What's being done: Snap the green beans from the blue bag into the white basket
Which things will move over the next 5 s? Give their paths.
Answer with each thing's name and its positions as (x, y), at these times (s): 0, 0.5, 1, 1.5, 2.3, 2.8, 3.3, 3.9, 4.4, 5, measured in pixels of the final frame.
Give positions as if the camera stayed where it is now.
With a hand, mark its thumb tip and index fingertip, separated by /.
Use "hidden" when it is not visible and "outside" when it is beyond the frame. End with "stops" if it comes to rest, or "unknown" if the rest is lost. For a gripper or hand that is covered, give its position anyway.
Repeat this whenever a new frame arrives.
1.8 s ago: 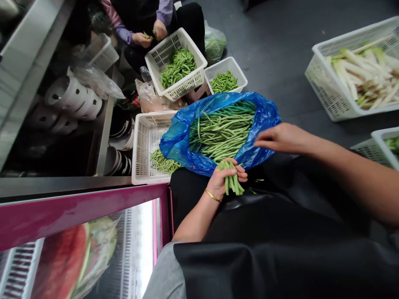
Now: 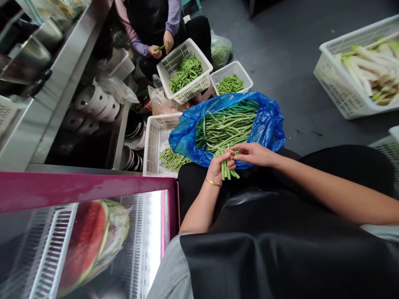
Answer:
bunch of snapped green beans: (226, 166) (235, 169) (232, 169) (231, 170) (238, 178) (233, 173) (243, 178) (141, 137) hidden hidden
long green bean: (226, 149) (236, 151) (234, 157) (228, 154) (246, 156) (241, 170) (250, 174) hidden hidden hidden
left hand: (232, 154)/(233, 153) (240, 155)/(241, 156) (234, 156)/(232, 157) (239, 160)/(235, 159) (251, 171)/(249, 171) (240, 161)/(238, 162) (258, 177)/(248, 171) (155, 135)/(142, 134) (229, 147)/(230, 151) (254, 155)/(259, 166)
right hand: (235, 160)/(229, 153) (248, 154)/(250, 156) (256, 156)/(256, 158) (252, 163)/(255, 170) (274, 144)/(271, 159) (251, 187)/(244, 187) (255, 172)/(261, 175) (268, 182)/(264, 178) (229, 139)/(232, 142) (256, 180)/(255, 182)

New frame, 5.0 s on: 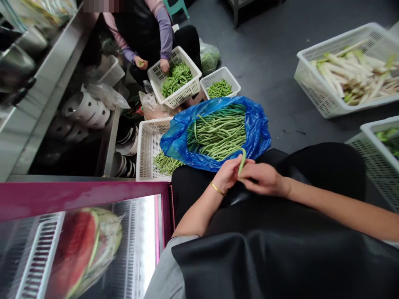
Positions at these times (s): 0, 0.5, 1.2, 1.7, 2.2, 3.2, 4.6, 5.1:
bunch of snapped green beans: (242, 159) (217, 150) (230, 160) (239, 167) (220, 165) (225, 162) (230, 165) (236, 174)
long green bean: hidden hidden hidden hidden hidden (221, 148) (225, 152) (246, 156)
left hand: (242, 156)/(247, 166) (229, 151)/(232, 159) (228, 148)/(231, 157) (244, 168)/(244, 173) (233, 158)/(234, 156) (232, 153)/(232, 150) (233, 151)/(235, 151) (245, 172)/(244, 176)
right hand: (244, 180)/(243, 182) (248, 185)/(252, 184) (231, 157)/(231, 160) (243, 163)/(250, 173) (248, 166)/(251, 165) (239, 159)/(237, 164) (237, 137)/(244, 147) (249, 148)/(247, 149)

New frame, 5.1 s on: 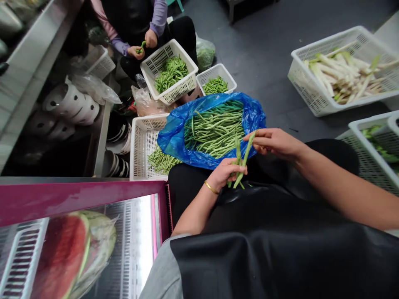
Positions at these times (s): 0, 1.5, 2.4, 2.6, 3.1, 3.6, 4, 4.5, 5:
bunch of snapped green beans: (237, 170) (245, 174) (224, 164) (222, 160) (223, 161) (224, 164) (222, 166) (226, 170) (235, 173)
long green bean: hidden hidden hidden hidden (220, 125) (222, 152) (220, 152) (224, 149) (242, 141)
left hand: (246, 167)/(245, 172) (257, 171)/(254, 176) (233, 160)/(235, 155) (227, 155)/(228, 151) (234, 157)/(230, 156) (233, 155)/(230, 154) (227, 154)/(225, 154) (233, 155)/(234, 155) (249, 166)/(250, 165)
right hand: (251, 143)/(248, 145) (258, 147)/(251, 145) (245, 175)/(259, 181) (235, 133)/(237, 133) (234, 138)/(238, 141) (242, 168)/(242, 172) (252, 171)/(255, 178) (245, 174)/(253, 180) (253, 145)/(245, 142)

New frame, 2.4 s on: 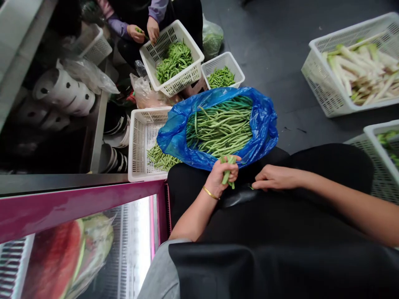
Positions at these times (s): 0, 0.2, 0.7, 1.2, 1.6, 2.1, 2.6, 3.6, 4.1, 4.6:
bunch of snapped green beans: (228, 169) (226, 165) (227, 166) (229, 171) (226, 172) (231, 177) (241, 181) (236, 176) (240, 177) (241, 178)
long green bean: hidden hidden (225, 125) (227, 157) (225, 157) (230, 155) (251, 146) (247, 166) hidden hidden
left hand: (239, 167)/(241, 160) (233, 160)/(233, 155) (241, 162)/(236, 160) (241, 162)/(237, 159) (233, 160)/(230, 159) (241, 162)/(241, 161) (258, 176)/(258, 172) (242, 162)/(235, 163) (248, 165)/(245, 165) (261, 182)/(254, 179)
right hand: (250, 181)/(264, 188) (241, 134)/(242, 134) (241, 140)/(245, 143) (249, 176)/(247, 179) (260, 180)/(262, 186) (254, 184)/(260, 190) (264, 153)/(254, 147) (243, 174)/(245, 175) (246, 176)/(250, 174) (252, 173)/(258, 178)

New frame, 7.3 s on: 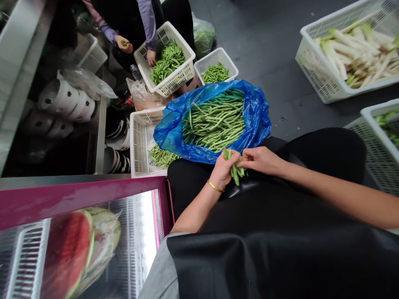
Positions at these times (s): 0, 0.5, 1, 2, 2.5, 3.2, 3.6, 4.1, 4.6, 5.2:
bunch of snapped green beans: (234, 167) (236, 176) (223, 182) hidden hidden hidden hidden hidden hidden hidden
bunch of snapped green beans: hidden hidden hidden (221, 131) (240, 145) (236, 147) (236, 151) (238, 158) (230, 159) (238, 167)
left hand: (242, 156)/(235, 156) (254, 170)/(247, 168) (231, 180)/(224, 178) (218, 139)/(225, 146) (249, 149)/(244, 152) (234, 149)/(230, 153) (242, 150)/(239, 155) (239, 146)/(243, 155) (240, 147)/(240, 147) (248, 163)/(250, 164)
right hand: (236, 166)/(247, 166) (243, 163)/(252, 167) (251, 155)/(258, 159) (224, 145)/(220, 143) (259, 174)/(257, 173) (230, 160)/(236, 164) (240, 149)/(245, 151) (245, 137)/(245, 147) (244, 163)/(247, 161) (256, 154)/(250, 153)

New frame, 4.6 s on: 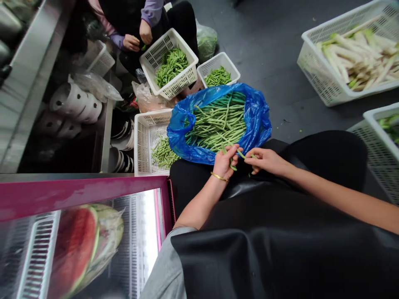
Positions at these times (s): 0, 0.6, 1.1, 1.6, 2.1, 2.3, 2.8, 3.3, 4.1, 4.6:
bunch of snapped green beans: (231, 159) (238, 166) (231, 165) (222, 159) (225, 160) (228, 162) (223, 165) (239, 163) (222, 156) (229, 160)
left hand: (240, 147)/(240, 148) (248, 162)/(250, 164) (241, 156)/(237, 160) (228, 155)/(228, 153) (228, 142)/(232, 148) (230, 146)/(235, 155) (227, 147)/(230, 158) (248, 165)/(245, 168) (218, 148)/(231, 147) (228, 154)/(239, 148)
right hand: (244, 163)/(247, 162) (255, 154)/(249, 153) (241, 157)/(243, 160) (231, 139)/(242, 144) (236, 161)/(245, 166) (256, 148)/(257, 153) (237, 166)/(234, 167) (248, 163)/(254, 168) (212, 113)/(213, 111) (236, 133)/(235, 136)

